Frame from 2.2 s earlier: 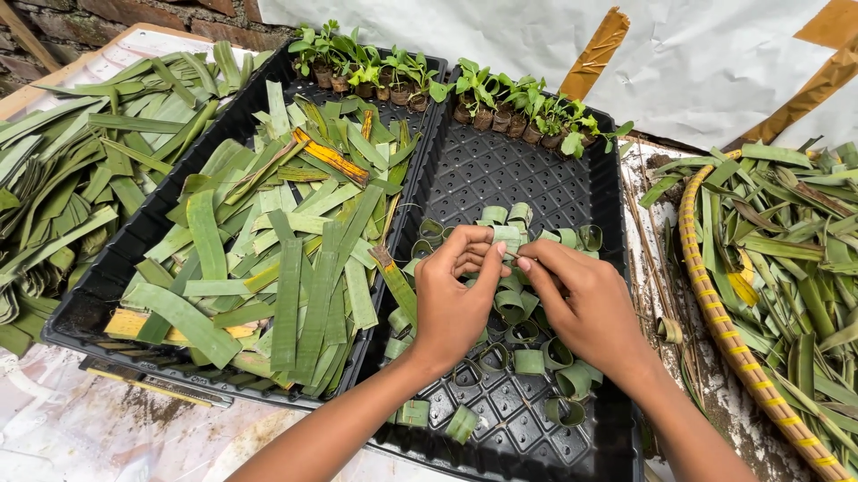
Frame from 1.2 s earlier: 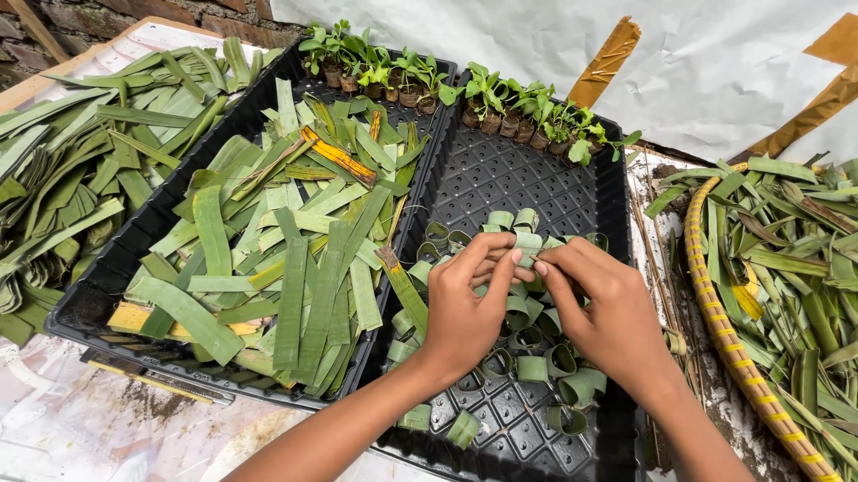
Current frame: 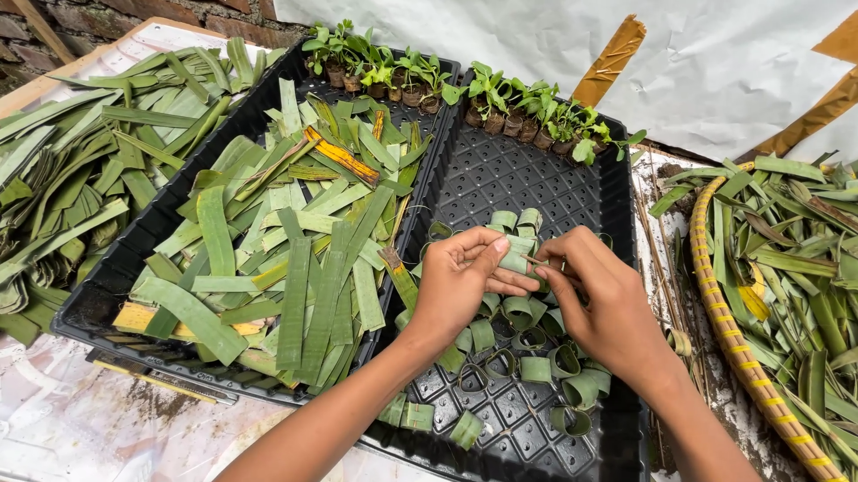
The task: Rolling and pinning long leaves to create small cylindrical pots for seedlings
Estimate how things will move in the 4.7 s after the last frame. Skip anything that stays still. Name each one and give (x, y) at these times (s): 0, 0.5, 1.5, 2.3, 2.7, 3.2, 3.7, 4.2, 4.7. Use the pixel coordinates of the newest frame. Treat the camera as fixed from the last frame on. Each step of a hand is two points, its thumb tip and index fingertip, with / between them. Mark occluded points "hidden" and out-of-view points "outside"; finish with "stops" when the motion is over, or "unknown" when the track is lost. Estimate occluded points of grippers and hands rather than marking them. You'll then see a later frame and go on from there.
green leaf strip rolled into a ring: (517, 254) (514, 257) (525, 256) (534, 261) (537, 269) (543, 273) (537, 263) (515, 264) (530, 264)
left hand: (503, 243)/(519, 252) (500, 246)/(515, 255) (524, 267)/(530, 263) (533, 271)/(532, 277) (540, 283)/(531, 286) (541, 269)/(543, 287) (526, 253)/(549, 261) (516, 273)/(515, 262) (528, 277)/(537, 278)
right hand: (544, 265)/(535, 261) (545, 260)/(534, 277) (547, 256)/(540, 274) (546, 275)/(548, 293) (550, 285)/(549, 299) (574, 272)/(571, 306) (554, 268)/(549, 275) (557, 273)/(552, 279) (531, 271)/(534, 266)

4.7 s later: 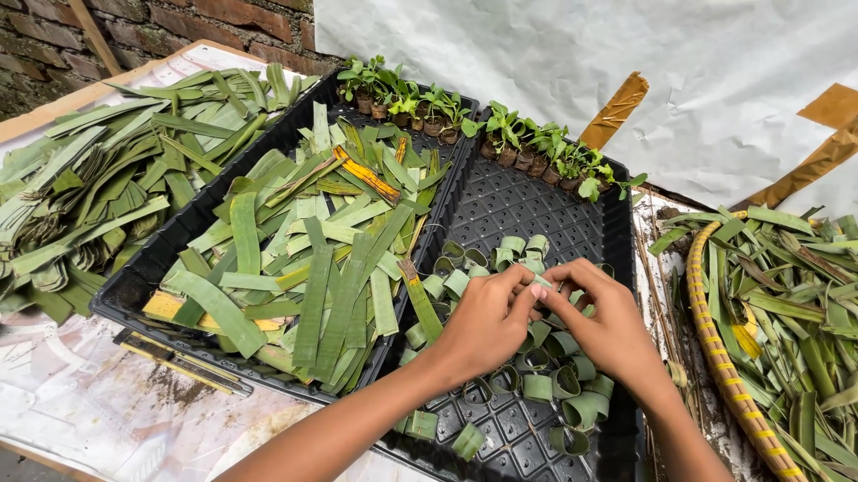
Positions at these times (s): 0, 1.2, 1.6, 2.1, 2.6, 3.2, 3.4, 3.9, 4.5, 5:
green leaf strip: hidden hidden (272, 284) (281, 260) (275, 289) (263, 292) (305, 242) (446, 248) (529, 312) (526, 335)
left hand: (537, 294)/(545, 296) (262, 282)/(270, 271) (257, 297)/(263, 282) (221, 257)/(229, 269) (195, 264)/(206, 240) (219, 265)/(228, 255) (213, 259)/(224, 251) (390, 262)/(395, 235) (522, 317)/(527, 322) (527, 323)/(531, 327)
right hand: (539, 290)/(541, 287) (343, 298)/(338, 295) (287, 299)/(269, 281) (330, 261)/(333, 263) (291, 297)/(268, 282) (274, 273)/(280, 279) (326, 220)/(316, 199) (508, 259)/(515, 253) (542, 323)/(543, 296) (551, 312)/(541, 299)

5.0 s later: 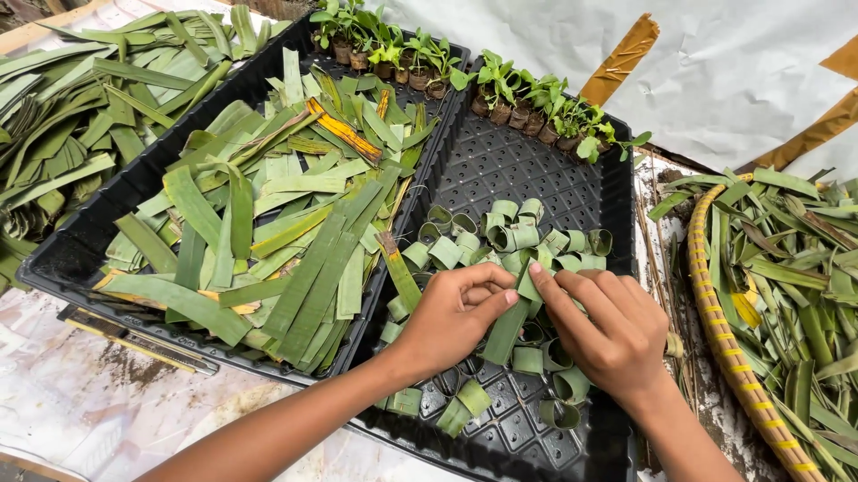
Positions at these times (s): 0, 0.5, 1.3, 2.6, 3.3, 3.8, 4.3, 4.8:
green leaf strip: (516, 308) (509, 294) (503, 281) (521, 285) (506, 291) (499, 271) (536, 266) (540, 283)
left hand: (518, 295)/(522, 299) (512, 284)/(512, 289) (495, 277)/(508, 267) (494, 295)/(511, 285) (502, 298)/(499, 298) (498, 285)/(499, 278) (536, 267)/(536, 264) (536, 298)/(540, 287)
right hand: (544, 284)/(534, 270) (537, 297)/(517, 273) (507, 302)/(502, 271) (519, 307)/(528, 312) (554, 314)/(559, 292) (566, 291)/(561, 295) (554, 292)/(539, 282) (549, 305)/(553, 327)

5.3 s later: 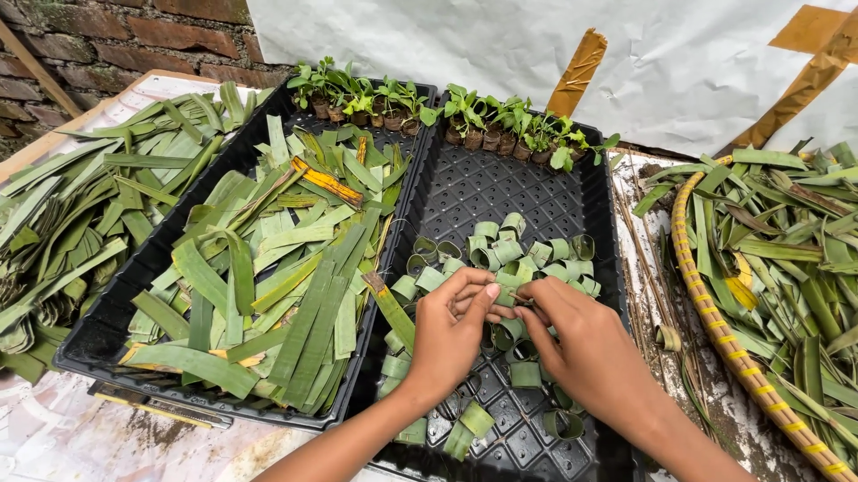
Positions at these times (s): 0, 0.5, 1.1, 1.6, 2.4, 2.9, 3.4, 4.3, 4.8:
green leaf strip: (505, 289) (504, 297) (498, 298) (501, 296) (506, 297) (509, 298) stops
left hand: (497, 289)/(503, 287) (496, 290)/(503, 296) (493, 286)/(498, 296) (493, 286)/(501, 297) (501, 308)/(506, 310) (507, 314)/(504, 306) (512, 321)/(501, 336) (507, 297)/(508, 307) (504, 305)/(515, 312)
right hand: (521, 314)/(526, 311) (525, 312)/(518, 303) (537, 307)/(522, 306) (522, 305)/(519, 305) (523, 308)/(528, 326) (518, 315)/(520, 334) (523, 319)/(530, 338) (522, 309)/(521, 315) (518, 311)/(518, 322)

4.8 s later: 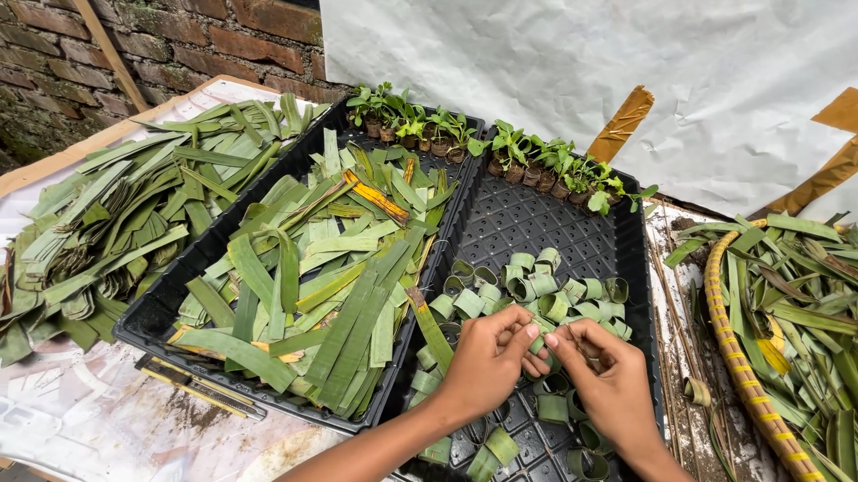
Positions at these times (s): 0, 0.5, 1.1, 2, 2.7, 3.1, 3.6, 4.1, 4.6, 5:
thin brown pinning stick: hidden hidden hidden hidden hidden hidden (570, 426) (583, 439) (607, 441) (607, 441)
left hand: (538, 333)/(548, 341) (522, 322)/(517, 285) (541, 334)/(553, 330) (512, 309)/(522, 309) (503, 313)/(514, 308) (485, 325)/(501, 322) (473, 331)/(483, 332) (473, 354)/(489, 356) (393, 302)/(408, 295) (352, 309)/(340, 297)
right hand: (550, 341)/(549, 352) (562, 321)/(556, 316) (561, 364)/(570, 342) (593, 359)/(588, 351) (593, 369)/(590, 352) (618, 361)/(614, 352) (601, 448)/(595, 437) (606, 455)/(605, 445) (603, 440)/(605, 413) (501, 350)/(505, 325)

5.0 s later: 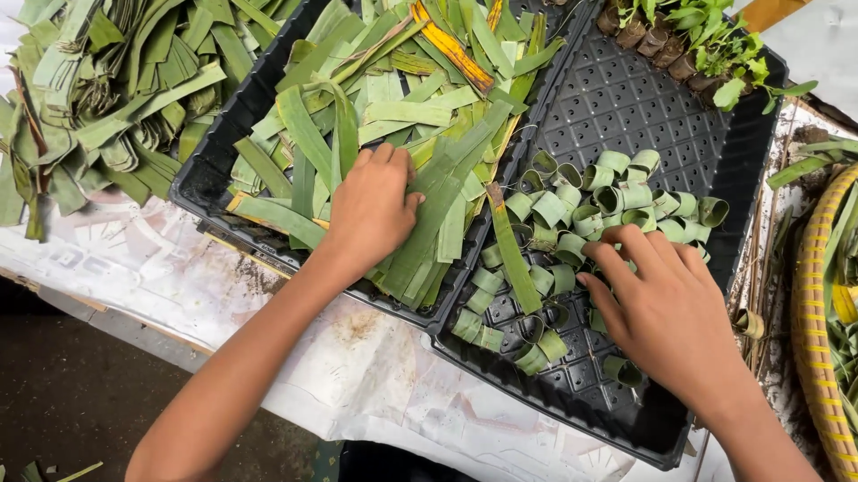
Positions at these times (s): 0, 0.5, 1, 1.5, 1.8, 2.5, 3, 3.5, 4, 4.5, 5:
green leaf strip: (426, 201) (445, 199) (514, 234) (490, 194) (655, 205) (748, 277) (685, 234) (691, 216) (681, 208) (708, 219) (751, 217)
left hand: (416, 198)/(405, 183) (455, 186)/(445, 175) (523, 219)/(510, 207) (462, 181)/(456, 130) (597, 219)/(595, 223) (736, 274)/(755, 278) (666, 224)/(691, 219) (665, 218)/(696, 190) (677, 208)/(695, 178) (679, 213)/(726, 190) (748, 235)/(769, 223)
right hand: (584, 280)/(594, 255) (615, 271)/(629, 244) (560, 193)/(576, 193) (539, 179)/(542, 182) (710, 198)/(724, 200) (767, 276)/(744, 284) (720, 232)/(727, 218) (706, 233)/(700, 221) (674, 245)/(707, 233) (716, 225)/(717, 234) (749, 233)/(730, 241)

